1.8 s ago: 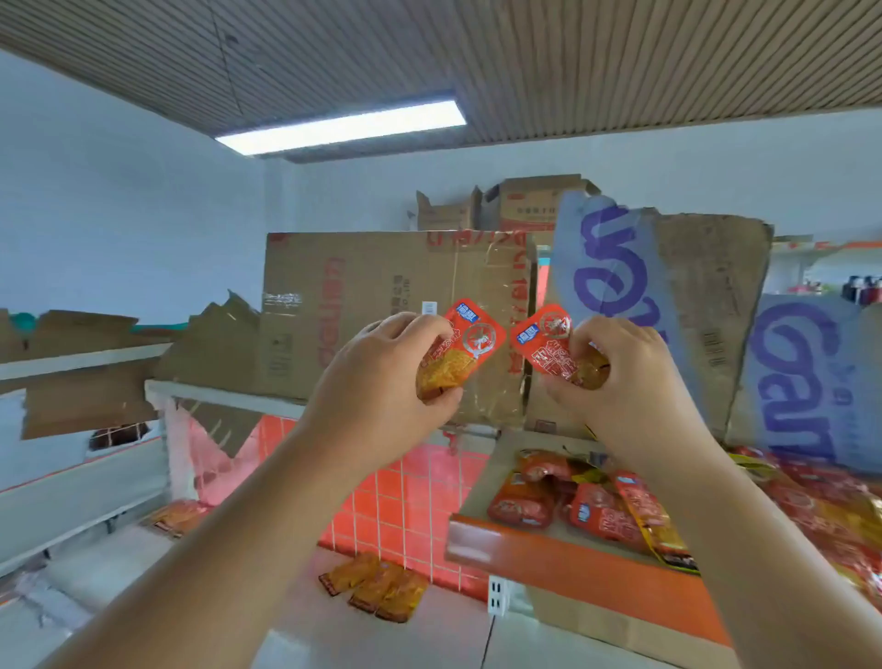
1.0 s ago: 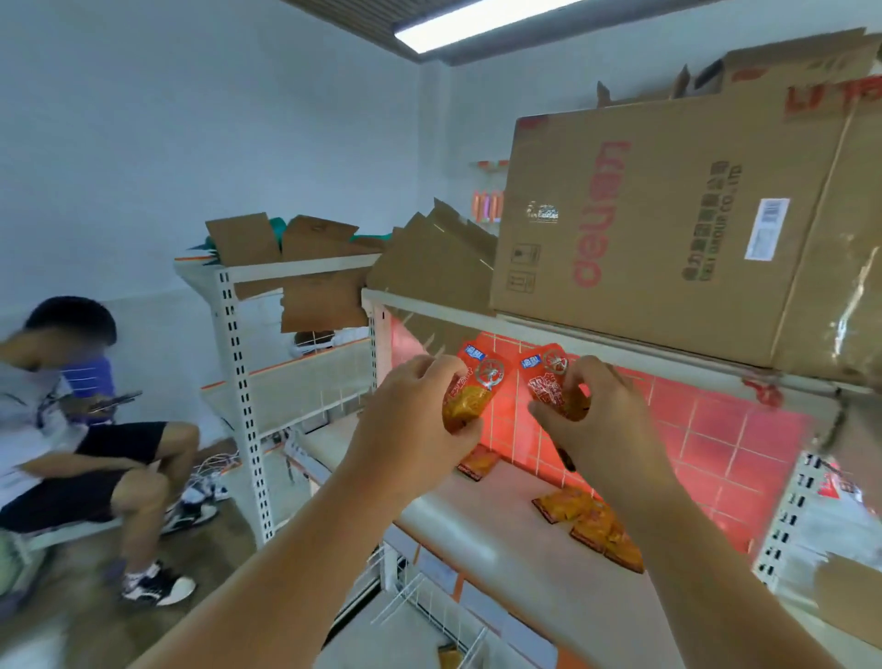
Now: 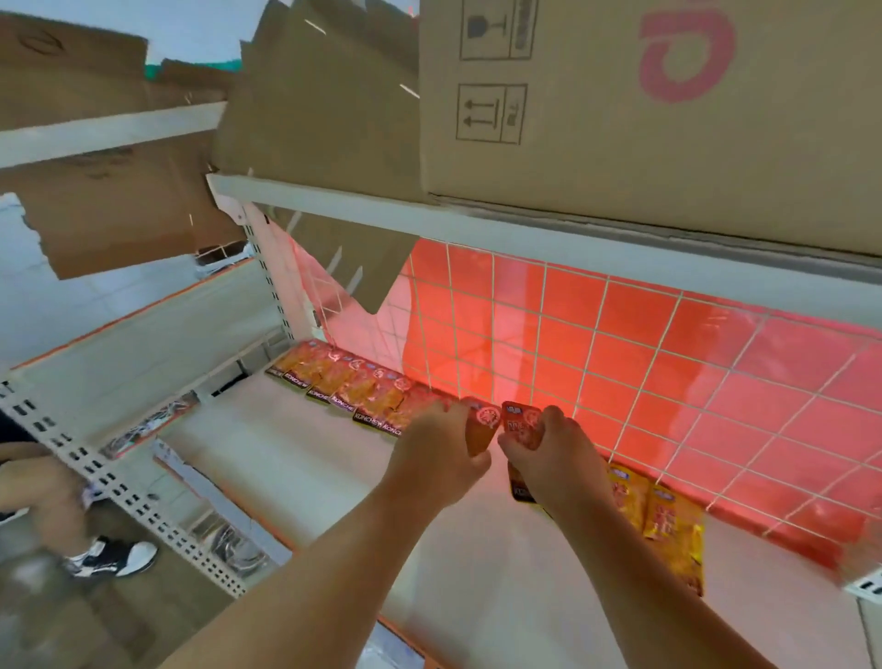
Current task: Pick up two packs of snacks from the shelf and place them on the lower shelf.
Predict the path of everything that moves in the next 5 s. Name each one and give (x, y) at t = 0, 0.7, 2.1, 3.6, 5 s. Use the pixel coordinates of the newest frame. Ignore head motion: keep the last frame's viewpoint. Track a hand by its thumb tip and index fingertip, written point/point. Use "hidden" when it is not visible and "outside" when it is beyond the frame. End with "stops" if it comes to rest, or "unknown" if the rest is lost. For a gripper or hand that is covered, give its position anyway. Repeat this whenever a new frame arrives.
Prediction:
red Konchew snack pack: (521, 441) (475, 428) (484, 435) (519, 438) (519, 438)
yellow Konchew snack pack: (627, 497) (627, 497) (627, 497) (627, 521) (629, 523)
yellow Konchew snack pack: (675, 535) (675, 535) (675, 535) (695, 536) (685, 529)
left hand: (489, 449)/(473, 418) (478, 442)/(479, 446) (478, 455)/(481, 430) (625, 554)/(624, 509) (622, 552)/(625, 503)
right hand: (500, 433)/(533, 427) (483, 427)/(514, 442) (493, 436)/(522, 441) (635, 547)/(659, 509) (638, 546)/(657, 517)

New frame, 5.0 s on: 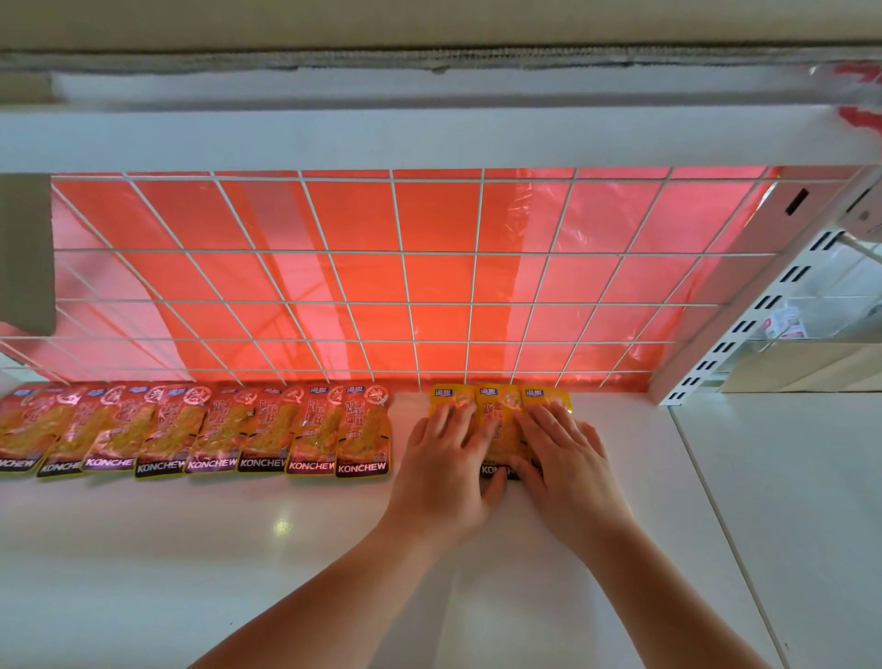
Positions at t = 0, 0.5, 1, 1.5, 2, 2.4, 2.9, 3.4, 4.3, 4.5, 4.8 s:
yellow Konchew snack pack: (452, 418) (452, 418) (456, 436) stops
yellow Konchew snack pack: (546, 418) (546, 419) (543, 423) (544, 421) (545, 420) (545, 425) (558, 440) stops
left hand: (502, 468)/(491, 417) (501, 467)/(490, 420) (415, 438)/(388, 395) (419, 440)/(395, 397) (418, 442)/(395, 403) (447, 460)/(434, 410) (747, 378)/(748, 236) unknown
right hand: (514, 454)/(520, 415) (519, 459)/(530, 417) (524, 455)/(533, 417) (522, 453)/(535, 416) (521, 453)/(535, 419) (529, 443)/(541, 397) (756, 363)/(799, 228) unknown

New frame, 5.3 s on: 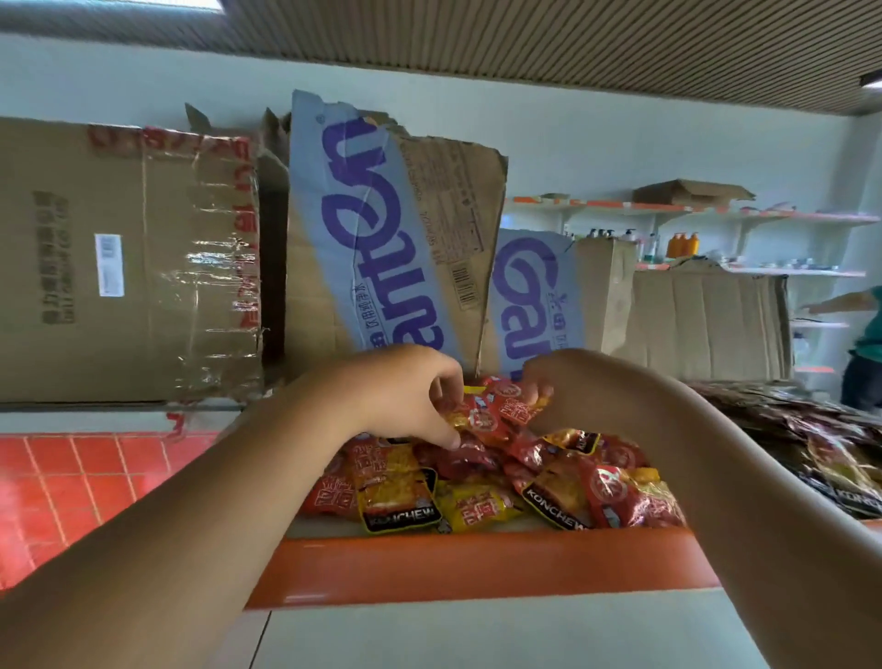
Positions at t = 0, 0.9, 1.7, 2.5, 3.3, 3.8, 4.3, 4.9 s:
red Konchew snack pack: (452, 410) (502, 341) outside hidden outside outside outside outside
red Konchew snack pack: (514, 401) (547, 326) outside outside outside outside outside outside
left hand: (465, 443)/(463, 402) (475, 373)/(459, 332) outside unknown
right hand: (523, 429)/(522, 400) (540, 358)/(544, 342) outside outside outside outside outside outside

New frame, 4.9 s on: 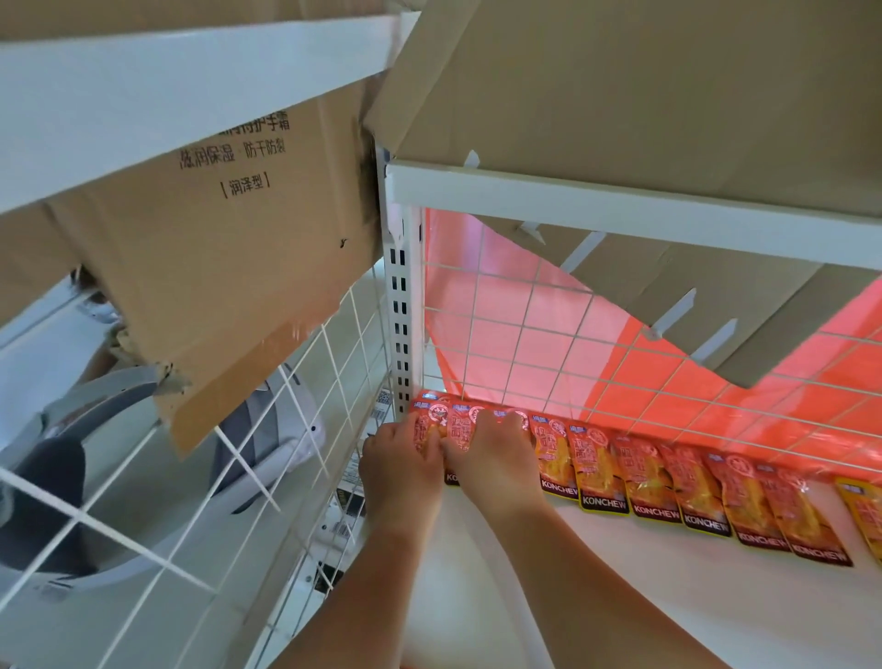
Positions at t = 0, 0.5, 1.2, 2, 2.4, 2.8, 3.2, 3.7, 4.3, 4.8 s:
red Konchew snack pack: (429, 426) (429, 426) (427, 428) (433, 429) (431, 430) (430, 431) (430, 430) (549, 573) hidden hidden
red Konchew snack pack: (462, 435) (465, 439) (465, 447) (465, 446) (467, 444) (466, 450) (474, 455) (474, 455) hidden hidden
left hand: (428, 429)/(418, 423) (434, 432)/(414, 416) (433, 436)/(415, 413) (439, 445)/(421, 417) (440, 443)/(423, 418) (434, 438)/(420, 422) (430, 437)/(424, 420) (880, 369)/(874, 307) unknown
right hand: (443, 433)/(476, 433) (450, 441)/(477, 441) (462, 453)/(484, 447) (454, 457)/(477, 451) (459, 458)/(480, 453) (464, 455)/(484, 447) (499, 437)/(512, 423) outside unknown

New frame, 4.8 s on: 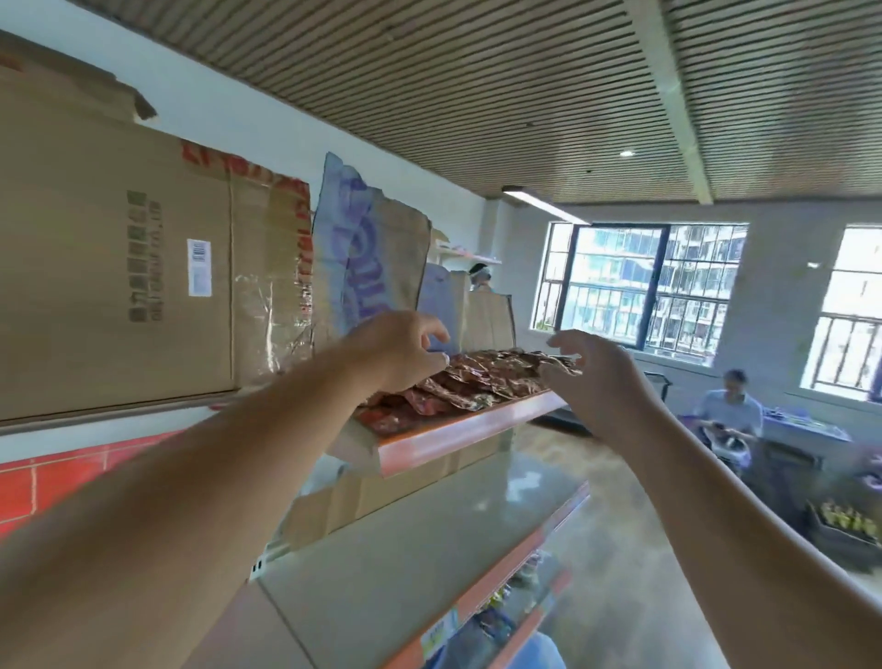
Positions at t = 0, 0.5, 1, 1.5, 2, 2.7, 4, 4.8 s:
red Konchew snack pack: hidden hidden hidden hidden hidden (422, 366) (430, 334) (280, 424)
red Konchew snack pack: hidden hidden hidden hidden hidden (447, 354) (453, 317) (345, 381)
left hand: (445, 357)/(446, 338) (449, 341)/(450, 338) (465, 335)/(462, 334) (449, 376)/(433, 376) (452, 388)/(440, 369) (430, 381)/(417, 367) (439, 354)/(427, 329) (305, 458)/(273, 409)
right hand: (542, 364)/(547, 341) (503, 353)/(510, 344) (498, 373)/(502, 366) (476, 352)/(480, 351) (438, 347)/(442, 342) (453, 371)/(452, 358) (458, 336)/(456, 321) (355, 425)/(355, 389)

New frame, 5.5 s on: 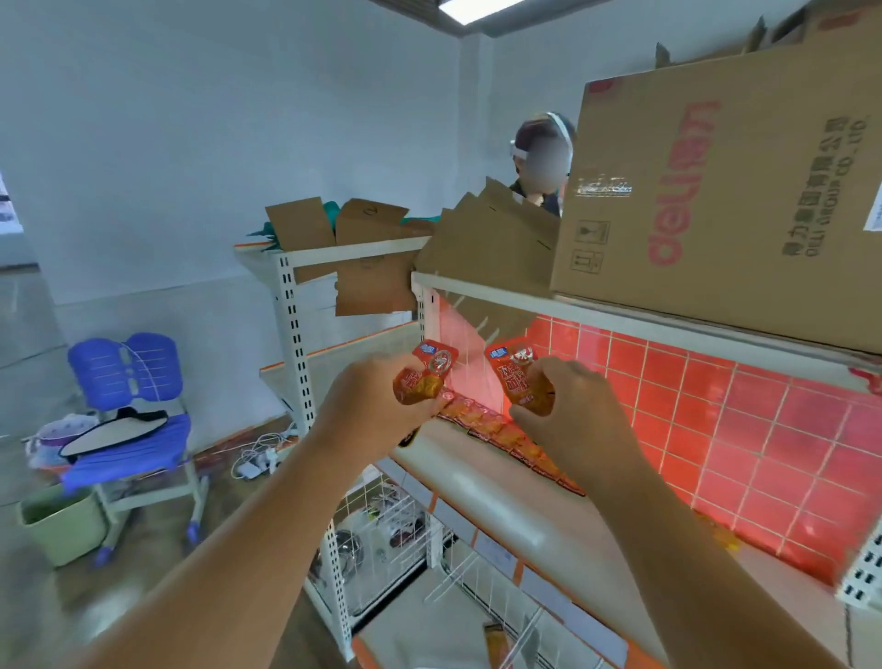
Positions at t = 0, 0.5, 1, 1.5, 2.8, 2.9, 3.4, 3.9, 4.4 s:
red Konchew snack pack: (423, 375) (441, 388) (451, 391) (457, 405) (454, 411) stops
red Konchew snack pack: (520, 377) (480, 388) (479, 402) (466, 406) (462, 411) stops
left hand: (443, 400)/(425, 366) (449, 403)/(441, 388) (452, 400)/(450, 398) (458, 410)/(458, 397) (454, 410)/(452, 400) (454, 408)/(452, 399) (452, 405)/(451, 399) stops
right hand: (513, 409)/(526, 386) (474, 409)/(484, 390) (471, 419)/(485, 404) (456, 411)/(475, 408) (452, 413)/(476, 408) (451, 412)/(476, 406) (465, 398)/(459, 395) (466, 397)/(463, 393) (462, 400)/(468, 392)

